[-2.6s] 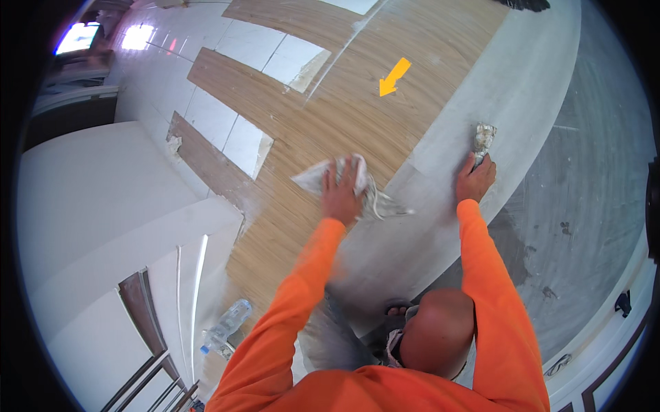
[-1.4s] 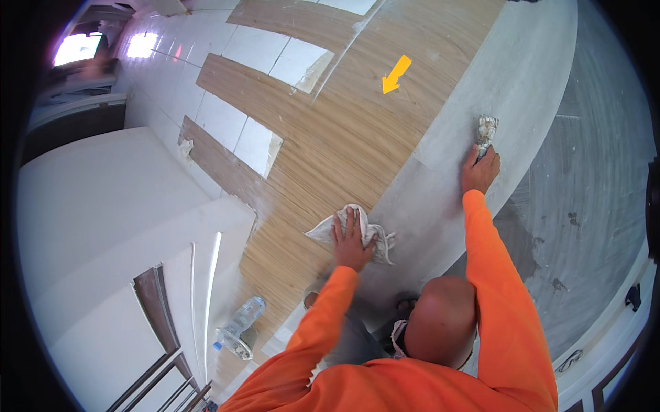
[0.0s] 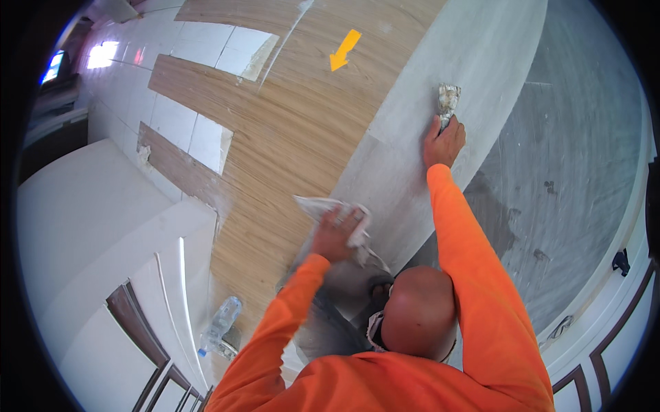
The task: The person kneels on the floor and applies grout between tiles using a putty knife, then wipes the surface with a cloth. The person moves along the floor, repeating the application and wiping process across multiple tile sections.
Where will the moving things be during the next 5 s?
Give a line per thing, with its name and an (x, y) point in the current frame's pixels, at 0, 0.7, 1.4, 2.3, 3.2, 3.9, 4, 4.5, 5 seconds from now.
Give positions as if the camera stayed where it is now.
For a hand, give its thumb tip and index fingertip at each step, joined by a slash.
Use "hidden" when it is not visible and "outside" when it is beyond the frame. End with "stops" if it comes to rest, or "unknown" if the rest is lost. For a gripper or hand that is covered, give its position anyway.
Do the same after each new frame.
stained white cloth: (342, 222) (335, 250) (305, 226) (308, 225) (308, 230) stops
grout-covered putty knife: (447, 104) (444, 102) (398, 167) (386, 118) (360, 182) (356, 179) (351, 163) (314, 151) (311, 172)
left hand: (357, 244)/(362, 218) (348, 250)/(310, 236) (327, 225)/(276, 217) (332, 224)/(283, 217) (332, 223)/(280, 218) unknown
right hand: (434, 118)/(449, 115) (433, 115)/(448, 113) (397, 186)/(398, 160) (389, 137)/(383, 115) (366, 205)/(361, 181) (361, 197)/(355, 174) (357, 184)/(351, 162) (330, 174)/(314, 153) (327, 190)/(310, 172)

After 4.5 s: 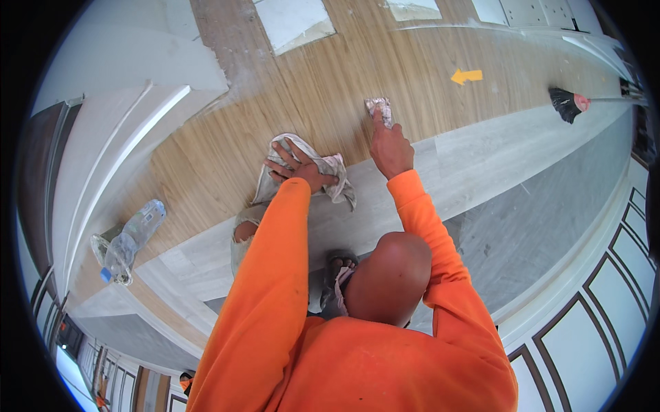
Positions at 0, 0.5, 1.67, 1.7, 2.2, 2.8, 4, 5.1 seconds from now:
stained white cloth: (305, 168) (302, 170) (288, 169) (290, 168) (294, 168) (296, 168) (301, 166) (270, 125)
grout-covered putty knife: (381, 113) (364, 127) (298, 126) (301, 126) (292, 121) (296, 121) (301, 117) (472, 207)
left hand: (339, 178)/(284, 141) (338, 181)/(285, 142) (310, 149)/(289, 136) (310, 150)/(289, 136) (339, 176)/(288, 140) (339, 178)/(288, 140) (341, 178)/(291, 139) (302, 112)/(254, 96)
right hand: (378, 141)/(378, 114) (366, 152)/(362, 125) (303, 149)/(296, 125) (304, 150)/(297, 126) (314, 138)/(295, 119) (320, 138)/(299, 121) (327, 136)/(303, 119) (462, 203)/(476, 205)

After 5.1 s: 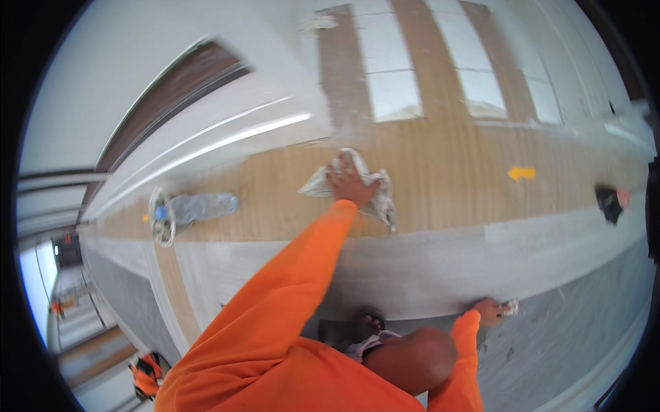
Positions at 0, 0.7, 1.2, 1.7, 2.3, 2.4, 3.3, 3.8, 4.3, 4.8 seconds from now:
stained white cloth: (353, 183) (484, 244) (424, 179) (500, 257) (385, 200) (419, 257) (456, 267) (376, 161) (424, 338) (380, 105)
left hand: (381, 181)/(347, 155) (498, 272)/(514, 241) (449, 200)/(449, 167) (507, 279)/(526, 264) (412, 209)/(396, 183) (433, 282)/(444, 254) (454, 298)/(478, 285) (398, 173)/(396, 142) (391, 345)/(413, 336) (392, 115)/(386, 96)
right hand: (499, 304)/(512, 307) (490, 307)/(504, 310) (488, 304)/(503, 309) (485, 301)/(501, 306) (489, 300)/(503, 305) (489, 305)/(503, 311) (490, 301)/(503, 306) (488, 295)/(503, 301) stops

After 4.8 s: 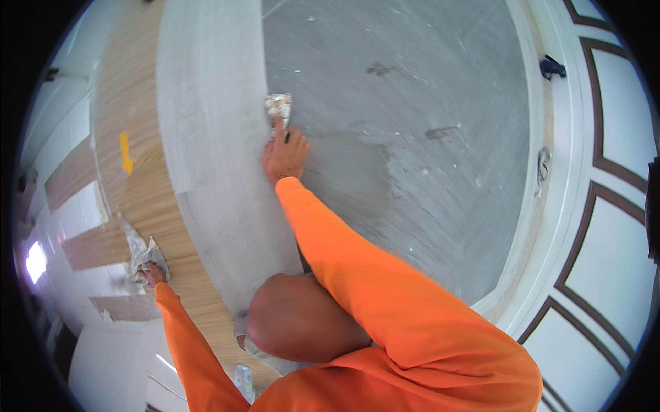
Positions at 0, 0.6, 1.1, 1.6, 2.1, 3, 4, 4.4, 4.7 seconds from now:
stained white cloth: (144, 255) (230, 268) (197, 266) stops
grout-covered putty knife: (279, 111) (281, 114) (292, 86) hidden hidden (221, 245) (351, 195) (457, 244) (477, 257)
left hand: (144, 255)/(135, 258) (218, 297)/(195, 277) (300, 374)/(290, 372) (400, 309)/(401, 305) (440, 273)/(443, 266) (418, 284)/(422, 277) (274, 302)/(247, 322) (265, 303)/(237, 323) (261, 304)/(234, 323)
right hand: (272, 140)/(280, 115) (276, 143)/(284, 118) (286, 112)/(285, 104) (259, 116)/(259, 106) (236, 166)/(224, 155) (235, 239)/(211, 247) (336, 203)/(354, 169) (458, 240)/(468, 231) (477, 259)/(483, 252)

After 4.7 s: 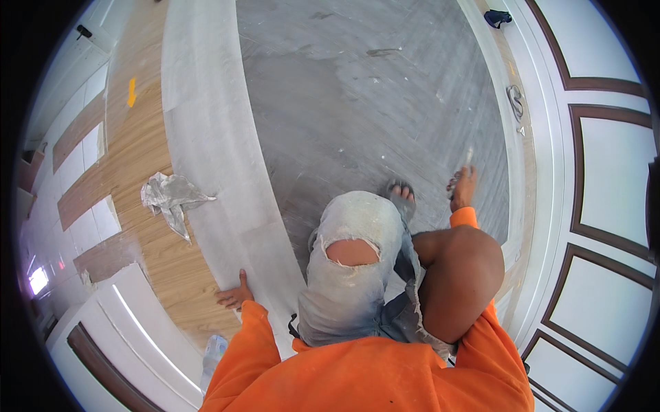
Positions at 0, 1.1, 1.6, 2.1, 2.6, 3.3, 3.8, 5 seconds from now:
stained white cloth: (172, 197) (172, 197) (172, 197) (172, 197) (172, 197) (172, 197) (172, 197) (371, 156)
grout-covered putty knife: (463, 168) (356, 148) (351, 150) (352, 149) (353, 148) (352, 151) (347, 151) (426, 150)
left hand: (242, 269)/(213, 296) (287, 177)/(233, 196) (285, 179)/(232, 198) (286, 179)/(231, 198) (284, 179)/(231, 197) (286, 179)/(231, 197) (284, 178)/(230, 198) (375, 182)/(377, 168)
right hand: (463, 167)/(468, 165) (367, 159)/(366, 139) (363, 162)/(359, 143) (364, 161)/(360, 142) (364, 160)/(361, 140) (363, 163)/(359, 144) (360, 163)/(355, 143) (427, 158)/(431, 150)

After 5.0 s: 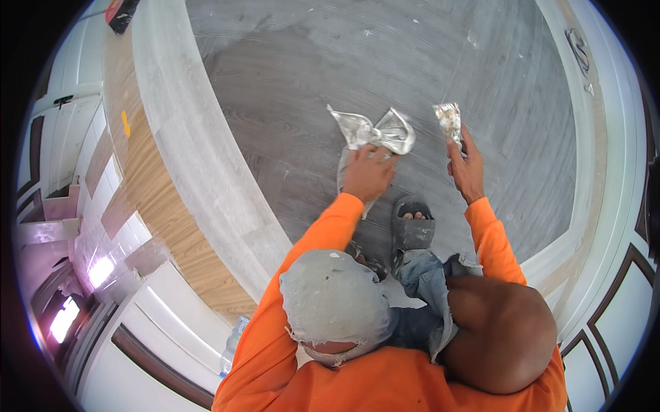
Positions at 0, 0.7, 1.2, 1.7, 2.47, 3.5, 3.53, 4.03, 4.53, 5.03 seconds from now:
stained white cloth: (371, 140) (255, 245) (253, 243) (254, 243) (253, 242) (252, 242) (250, 243) (253, 244) (259, 238) (298, 160)
grout-covered putty knife: (451, 125) (343, 138) (354, 128) (349, 139) (333, 125) (410, 134) (412, 134) (409, 137) (413, 136) (461, 139)
left hand: (388, 168)/(390, 149) (265, 222)/(239, 229) (268, 219)/(237, 225) (268, 218)/(236, 224) (267, 218)/(235, 223) (264, 217)/(233, 223) (264, 217)/(233, 224) (264, 217)/(233, 223) (258, 224)/(220, 232) (316, 154)/(287, 139)
right hand: (450, 138)/(460, 123) (361, 153)/(354, 128) (368, 141)/(364, 115) (367, 152)/(359, 128) (347, 143)/(339, 120) (420, 153)/(423, 129) (419, 154)/(421, 130) (422, 155)/(421, 129) (425, 152)/(424, 127) (460, 157)/(472, 136)

